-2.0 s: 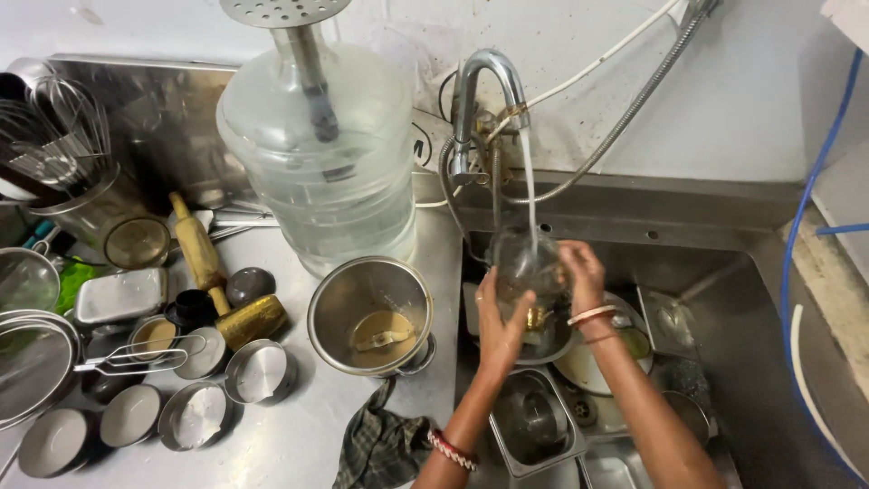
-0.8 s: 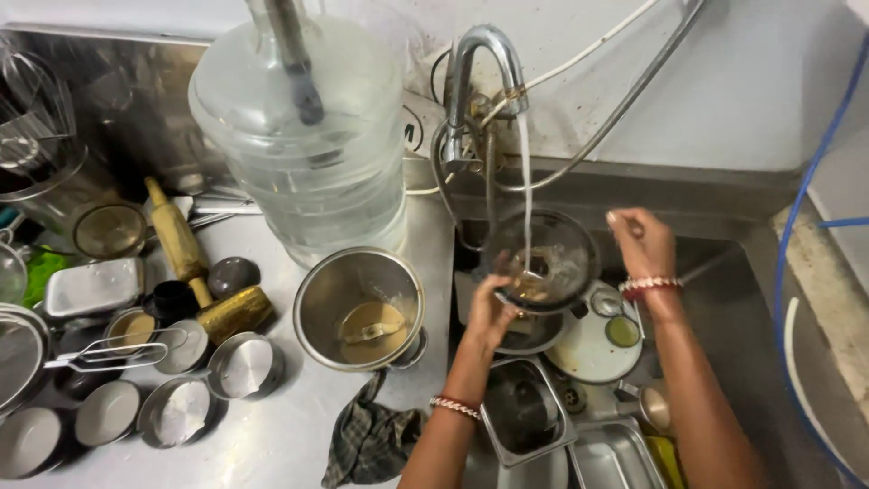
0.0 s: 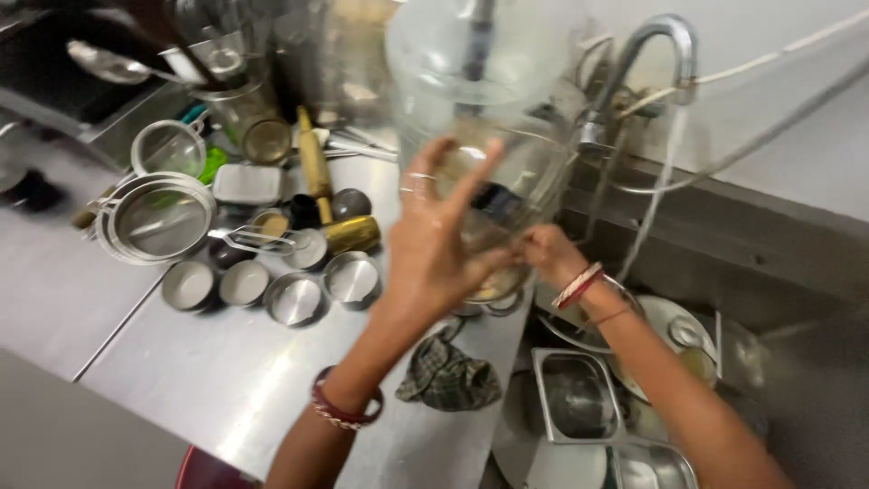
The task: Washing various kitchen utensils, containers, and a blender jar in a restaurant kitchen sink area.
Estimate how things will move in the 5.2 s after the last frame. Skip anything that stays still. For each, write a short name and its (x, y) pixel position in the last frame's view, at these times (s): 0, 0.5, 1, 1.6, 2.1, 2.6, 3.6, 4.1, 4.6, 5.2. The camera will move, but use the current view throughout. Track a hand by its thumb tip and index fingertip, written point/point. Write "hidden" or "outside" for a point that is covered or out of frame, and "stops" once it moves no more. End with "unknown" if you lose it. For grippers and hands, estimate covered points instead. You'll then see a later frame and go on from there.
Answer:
clear domed blender lid: (471, 183) (312, 171) (335, 177) (325, 181) stops
steel blender jar with black base: (492, 272) (553, 288) (627, 256) (615, 268) (625, 284) (622, 279) (604, 269) (598, 274) (611, 276) (614, 256)
left hand: (512, 255)/(499, 147) (312, 210)/(323, 165) (376, 224)/(371, 178) (605, 280)/(590, 232) (631, 307)/(587, 237) (638, 305)/(590, 250) (583, 226)/(578, 230) (574, 223)/(587, 223) (555, 219)/(587, 265) (586, 243)/(576, 243)
right hand: (522, 242)/(507, 229) (548, 311)/(562, 298) (672, 223)/(677, 245) (669, 230)/(662, 247) (624, 211)/(640, 231) (614, 220)/(630, 229) (599, 302)/(605, 300) (621, 312)/(623, 302) (652, 218)/(641, 234) (674, 205)/(669, 229)

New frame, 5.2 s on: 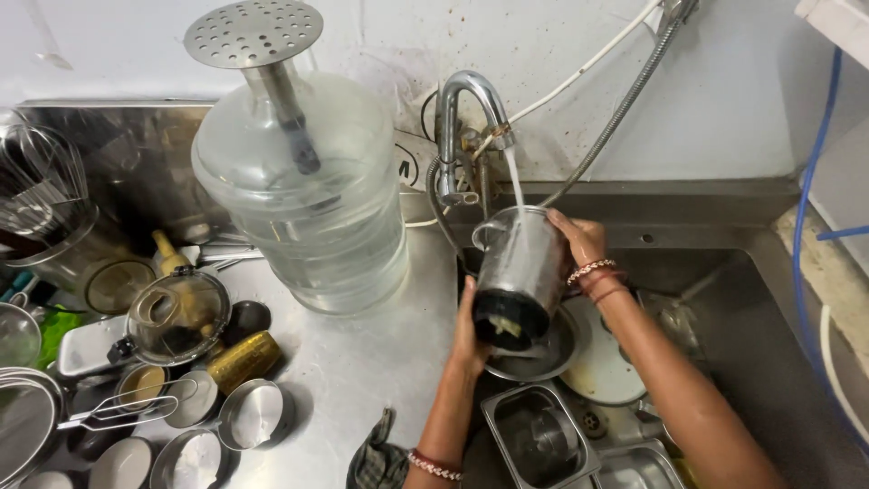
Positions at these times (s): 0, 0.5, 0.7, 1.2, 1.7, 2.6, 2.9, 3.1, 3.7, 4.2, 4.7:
steel blender jar with black base: (519, 277) (534, 267) (539, 274) (534, 270) (511, 284) (524, 281) (533, 285) (536, 287) (537, 270) (532, 285) (531, 290)
left hand: (484, 283)/(480, 277) (552, 288)/(516, 255) (562, 284)/(534, 252) (548, 263)/(512, 237) (511, 244)/(494, 245) (511, 253)/(494, 250) (516, 254)/(498, 251) (517, 257)/(499, 252) (512, 262)/(485, 231) (495, 268)/(507, 245) (495, 267)/(506, 247)
right hand: (549, 217)/(554, 238) (575, 262)/(548, 261) (570, 265)/(545, 267) (575, 260)/(548, 259) (521, 242)/(531, 254) (513, 295)/(515, 288) (509, 309)/(511, 297) (511, 317)/(513, 300) (516, 317)/(516, 312) (510, 320)/(523, 316) (497, 343)/(490, 327)

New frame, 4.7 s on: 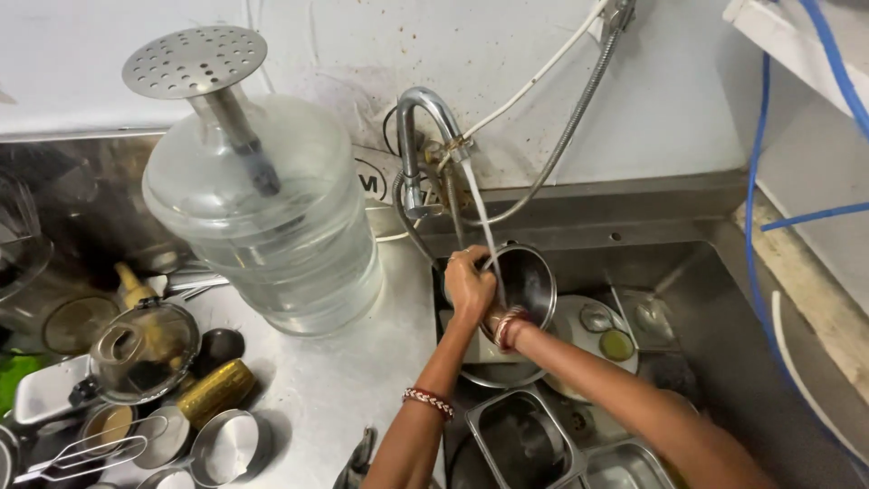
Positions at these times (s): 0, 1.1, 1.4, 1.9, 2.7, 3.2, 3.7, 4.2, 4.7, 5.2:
steel blender jar with black base: (516, 289) (517, 301) (523, 309) (510, 282) (366, 454) (169, 358) (120, 442) outside outside outside
dark checked cloth: (356, 466) (356, 466) (356, 466) (356, 466) (356, 466) (356, 466) outside (423, 382) stops
left hand: (479, 270)/(488, 249) (484, 278)/(490, 258) (491, 280)/(494, 260) (500, 293)/(493, 264) (307, 462)/(370, 413) (56, 363)/(50, 355) (77, 353)/outside outside outside outside
right hand: (487, 345)/(479, 330) (507, 310)/(511, 309) (494, 295)/(496, 301) (493, 246)/(494, 260) (398, 464)/(393, 425) (294, 333)/(281, 328) outside/(351, 449) (360, 472)/(345, 427) outside outside

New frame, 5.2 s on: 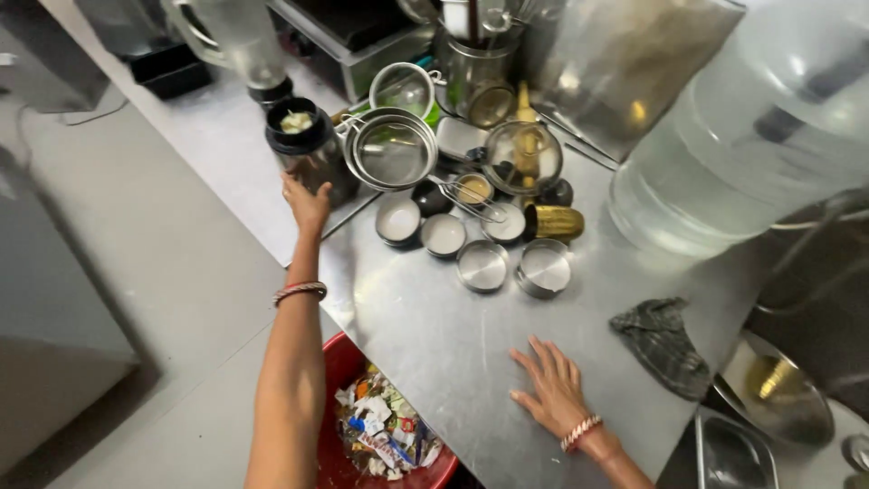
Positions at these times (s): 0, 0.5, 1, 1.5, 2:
steel blender jar with black base: (307, 149) (326, 149) stops
small round steel bowl: (545, 268) (570, 288) (705, 275) (770, 267) (770, 267)
small round steel bowl: (482, 265) (499, 277) (629, 300) (648, 292) (638, 274)
left hand: (331, 182)/(277, 169) (515, 311)/(513, 298) (593, 329)/(611, 301) (450, 253)/(419, 216) (515, 328)/(508, 283)
right hand: (518, 384)/(518, 339) (565, 323)/(581, 309) (668, 300)/(688, 275) (590, 327)/(611, 299) (677, 353)/(694, 333)

